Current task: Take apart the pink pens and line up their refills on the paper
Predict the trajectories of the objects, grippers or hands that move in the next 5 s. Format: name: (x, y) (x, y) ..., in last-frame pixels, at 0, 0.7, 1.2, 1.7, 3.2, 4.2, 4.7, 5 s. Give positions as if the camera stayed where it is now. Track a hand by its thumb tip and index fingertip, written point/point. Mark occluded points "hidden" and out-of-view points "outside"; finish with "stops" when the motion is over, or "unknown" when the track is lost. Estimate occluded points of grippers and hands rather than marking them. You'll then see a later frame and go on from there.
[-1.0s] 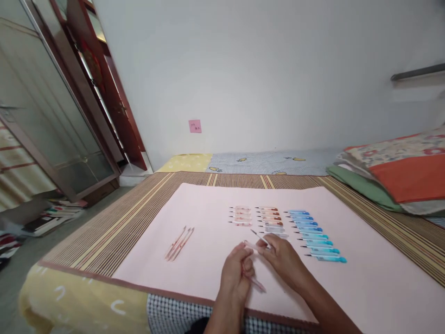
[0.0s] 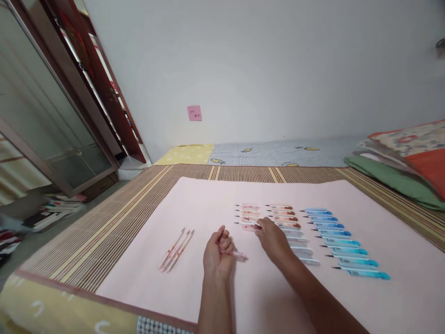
white pen refill: (253, 221) (253, 223) (251, 225) hidden (247, 232) stops

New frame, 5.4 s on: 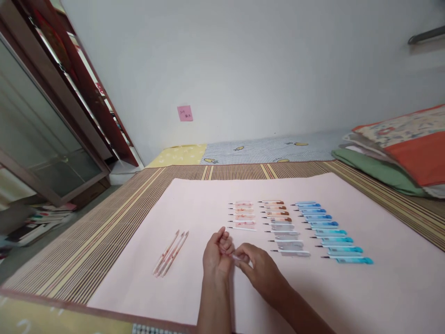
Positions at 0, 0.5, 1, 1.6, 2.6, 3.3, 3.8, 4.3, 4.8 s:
pink pen barrel: (236, 258) (240, 243) (244, 235) (244, 233) (246, 230) stops
left hand: (224, 231)/(222, 230) (209, 229)/(217, 227) (210, 231)/(218, 228) (213, 231)/(219, 229) (225, 230)/(231, 229) stops
right hand: (237, 259)/(236, 262) (249, 246)/(246, 249) (253, 235)/(251, 240) (253, 235)/(253, 239) (258, 227)/(256, 231) (259, 232)/(257, 232) stops

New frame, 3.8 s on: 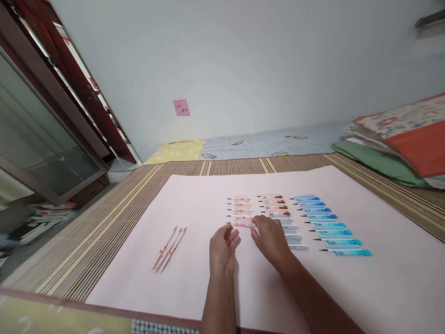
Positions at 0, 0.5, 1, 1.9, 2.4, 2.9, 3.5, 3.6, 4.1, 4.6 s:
peach-pink pen barrel: (168, 260) (168, 260) (168, 260) (168, 260) (168, 260) (168, 260) (169, 252) (168, 252) (174, 273) outside
translucent pale pen grip: (182, 236) (182, 236) (182, 236) (182, 236) (182, 236) (182, 236) (180, 234) (179, 234) (178, 252) outside
left hand: (226, 225)/(231, 225) (227, 226)/(232, 225) (225, 225)/(229, 225) (217, 227)/(217, 224) (198, 306)/(200, 299) (156, 282)/(159, 273) (165, 259)/(166, 258) (165, 259)/(166, 259) (178, 275)/(171, 292) outside
right hand: (255, 226)/(253, 225) (254, 225)/(253, 225) (256, 226)/(254, 224) (300, 329)/(296, 332) unknown

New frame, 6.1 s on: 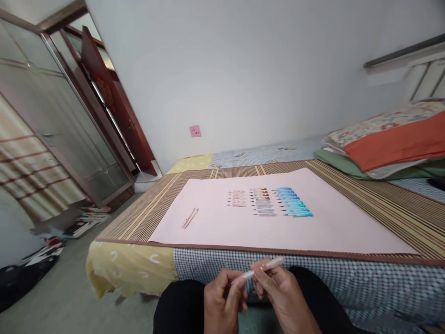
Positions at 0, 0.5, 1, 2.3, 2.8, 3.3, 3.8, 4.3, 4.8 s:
peach-pink pen barrel: (271, 264) (272, 263) (273, 263) (274, 271) (261, 284) (269, 284) (274, 283) (277, 281) (276, 271)
translucent pale pen grip: (245, 276) (246, 271) (245, 271) (243, 274) (239, 279) (236, 276) (233, 274) (231, 272) (229, 269)
white pen refill: hidden hidden hidden hidden hidden (254, 280) (254, 277) (254, 275) (251, 269)
left hand: (242, 275)/(246, 286) (239, 266)/(242, 282) (237, 262)/(245, 281) (243, 272)/(239, 275) (239, 268)/(236, 284) (232, 263)/(234, 289) (229, 262)/(231, 285) (227, 263)/(229, 277) (228, 258)/(232, 269)
right hand: (253, 267)/(251, 274) (254, 265)/(253, 273) (255, 262)/(254, 272) (261, 265)/(252, 271) (259, 276)/(253, 278) (262, 281)/(262, 289) (267, 279)/(266, 286) (268, 278)/(267, 284) (273, 266)/(271, 274)

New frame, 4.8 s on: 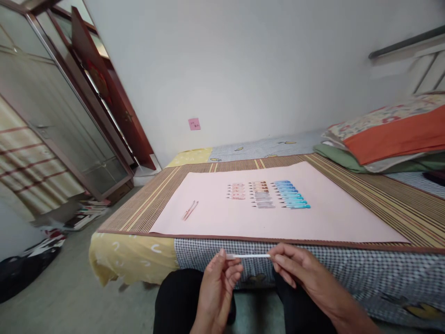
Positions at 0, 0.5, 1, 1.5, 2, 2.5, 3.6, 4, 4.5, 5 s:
peach-pink pen barrel: (274, 257) (264, 257) (248, 262) (231, 274) (232, 243) (209, 203) (215, 205) stops
translucent pale pen grip: (229, 256) (229, 253) (237, 249) (237, 246) (238, 223) (209, 190) (216, 195) stops
white pen refill: (250, 256) (242, 248) (249, 242) (250, 240) (257, 219) (242, 200) (236, 202) stops
left hand: (228, 247)/(232, 256) (226, 244)/(232, 254) (231, 242)/(239, 250) (232, 241)/(237, 255) (235, 217)/(238, 227) (206, 192)/(210, 192) (213, 195)/(216, 195) stops
right hand: (271, 253)/(269, 260) (268, 252)/(261, 246) (250, 263)/(247, 261) (250, 261)/(253, 266) (268, 213)/(267, 215) (252, 199)/(250, 199) (245, 200)/(243, 204) (252, 199)/(248, 202) (248, 202)/(247, 204) (248, 202)/(246, 204)

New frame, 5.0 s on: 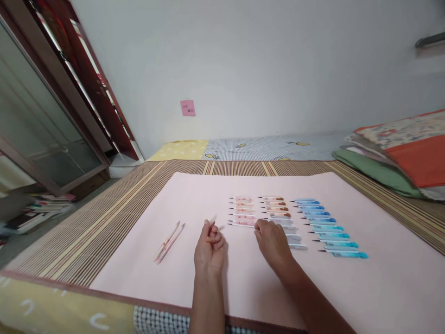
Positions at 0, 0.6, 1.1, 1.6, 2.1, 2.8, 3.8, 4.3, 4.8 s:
peach-pink pen barrel: (210, 239) (218, 240) (232, 243) (214, 240) (215, 240) (216, 240) (225, 240) (243, 227) (245, 234)
translucent pale pen grip: (212, 220) (221, 221) (243, 224) (242, 229) (242, 228) (243, 227) hidden hidden (241, 226)
left hand: (207, 220)/(212, 223) (218, 217)/(222, 221) (240, 221)/(238, 225) (218, 224)/(217, 223) (220, 223)/(216, 224) (221, 222)/(217, 224) (227, 226)/(225, 224) (221, 224)/(220, 224) (222, 224)/(220, 224)
right hand: (260, 230)/(257, 234) (249, 227)/(248, 228) (243, 226)/(242, 223) (253, 231)/(249, 231) (253, 230)/(249, 230) (253, 226)/(249, 230) (233, 242)/(225, 239) (251, 227)/(251, 233) (253, 235)/(249, 237)

